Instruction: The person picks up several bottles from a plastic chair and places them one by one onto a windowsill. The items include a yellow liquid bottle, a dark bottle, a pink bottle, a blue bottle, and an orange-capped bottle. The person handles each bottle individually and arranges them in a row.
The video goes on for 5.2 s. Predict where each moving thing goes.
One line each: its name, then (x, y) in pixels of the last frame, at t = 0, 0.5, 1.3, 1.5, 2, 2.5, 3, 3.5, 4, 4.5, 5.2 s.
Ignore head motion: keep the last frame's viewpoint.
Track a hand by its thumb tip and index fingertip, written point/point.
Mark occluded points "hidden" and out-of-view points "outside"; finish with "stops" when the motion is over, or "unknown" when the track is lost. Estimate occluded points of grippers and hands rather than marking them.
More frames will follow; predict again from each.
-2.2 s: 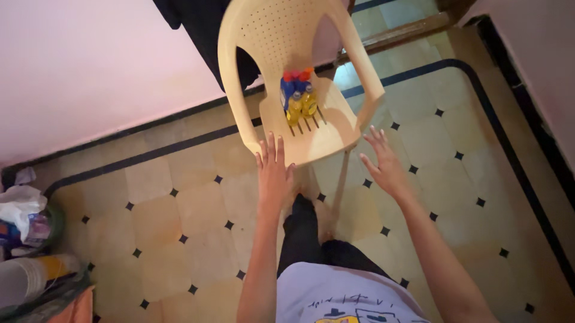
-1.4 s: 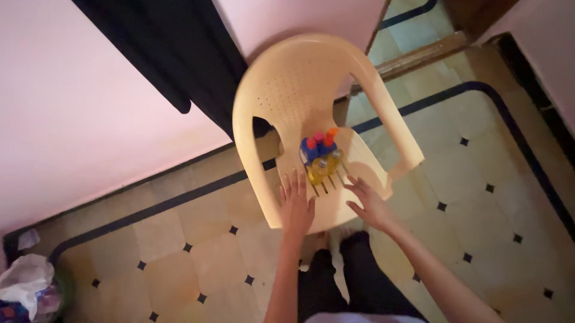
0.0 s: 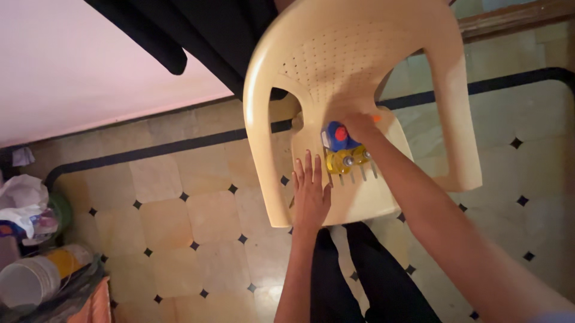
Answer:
pink Softouch bottle: hidden (344, 111) (383, 162) (375, 199) (314, 309) outside outside outside outside outside outside
left hand: (328, 186)/(317, 156) (326, 183)/(313, 153) (324, 167)/(292, 130) (329, 188)/(317, 164) (269, 241)/(257, 208) outside/(146, 296) outside outside outside/(148, 277) (221, 294)/(240, 252) outside
right hand: (344, 124)/(339, 121) (350, 113)/(348, 103) (453, 138)/(454, 104) (446, 146)/(445, 115) (367, 231)/(391, 173) outside/(261, 257) outside/(148, 321) outside/(169, 293) (249, 283)/(280, 227) outside outside

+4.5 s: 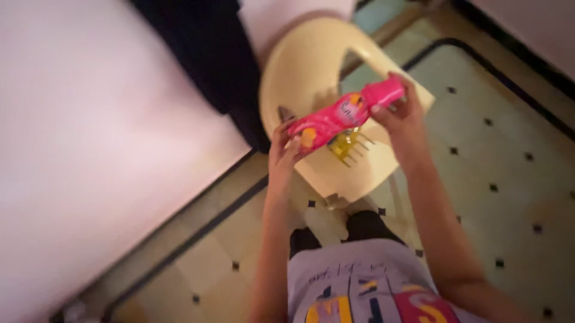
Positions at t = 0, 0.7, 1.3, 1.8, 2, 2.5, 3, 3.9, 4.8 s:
pink Softouch bottle: (343, 115) (528, 253) outside outside outside outside outside hidden hidden
left hand: (296, 139)/(292, 121) (461, 226)/(464, 206) outside outside outside outside outside unknown
right hand: (371, 113)/(388, 79) outside outside outside outside outside unknown

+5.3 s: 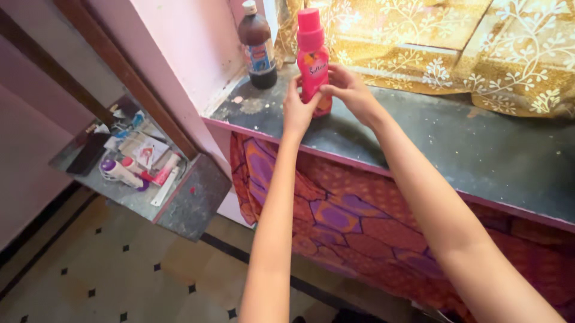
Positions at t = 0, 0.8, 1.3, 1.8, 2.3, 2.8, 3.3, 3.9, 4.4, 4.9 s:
pink Softouch bottle: (314, 67) (301, 55) (302, 60) (303, 58) (299, 58) (298, 58) (295, 58) (290, 58) (292, 59) (303, 59)
left hand: (323, 90)/(303, 75) (312, 86)/(293, 76) (311, 94)/(292, 78) (308, 96)/(291, 74) (309, 95)/(289, 77) (307, 98)/(288, 77) (307, 96)/(285, 77) (306, 98)/(281, 75) (303, 100)/(280, 77) (309, 99)/(289, 81)
right hand: (321, 89)/(317, 67) (322, 95)/(318, 79) (325, 97)/(321, 81) (325, 96)/(321, 79) (320, 102)/(312, 79) (321, 103)/(313, 84) (315, 106)/(311, 86) (313, 108)/(308, 91) (314, 104)/(313, 93) (316, 102)/(314, 92)

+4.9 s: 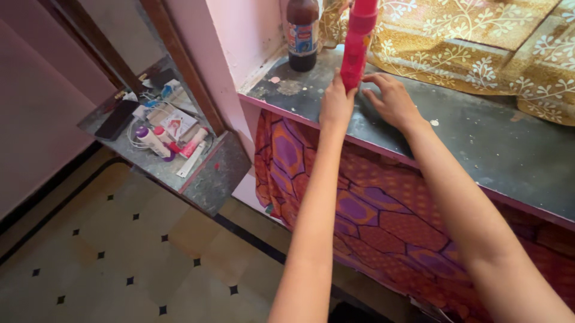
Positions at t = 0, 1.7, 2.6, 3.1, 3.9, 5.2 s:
left hand: (356, 87)/(338, 66) outside outside outside outside outside

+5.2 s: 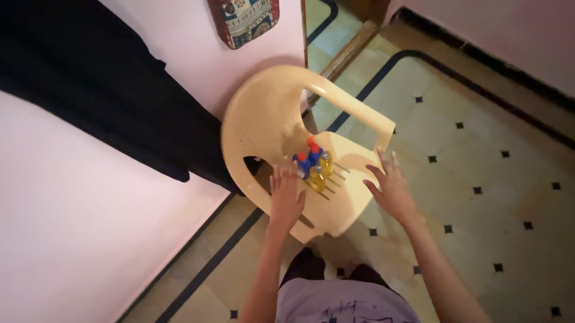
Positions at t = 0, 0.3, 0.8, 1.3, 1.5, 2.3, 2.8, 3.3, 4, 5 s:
blue Home Ninja bottle with red cap: (302, 167) (302, 167) (302, 167) (316, 164) (313, 163) (321, 152) (355, 140) (358, 149) (390, 169) outside
left hand: (304, 193)/(295, 162) (316, 187)/(311, 158) (325, 170)/(325, 147) (315, 165)/(318, 159) (312, 168)/(315, 162) (325, 158)/(315, 158) (355, 128)/(345, 123) (355, 138)/(354, 103) (368, 164)/(347, 122) outside
right hand: (365, 183)/(369, 167) (350, 177)/(353, 163) (346, 202)/(348, 192) (353, 209)/(353, 201) (353, 209)/(354, 202) (344, 189)/(346, 177) (339, 162)/(379, 139) (350, 181)/(367, 151) (429, 182)/(427, 166) outside

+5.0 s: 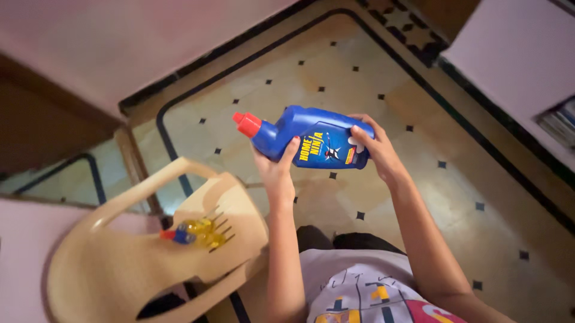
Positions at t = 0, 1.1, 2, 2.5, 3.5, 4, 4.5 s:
blue Home Ninja bottle with red cap: (314, 139) (426, 171) outside outside outside outside outside
left hand: (294, 140)/(263, 125) (411, 143)/(391, 126) outside outside outside outside outside
right hand: (352, 128)/(346, 122) (474, 186)/(470, 178) outside outside outside outside outside

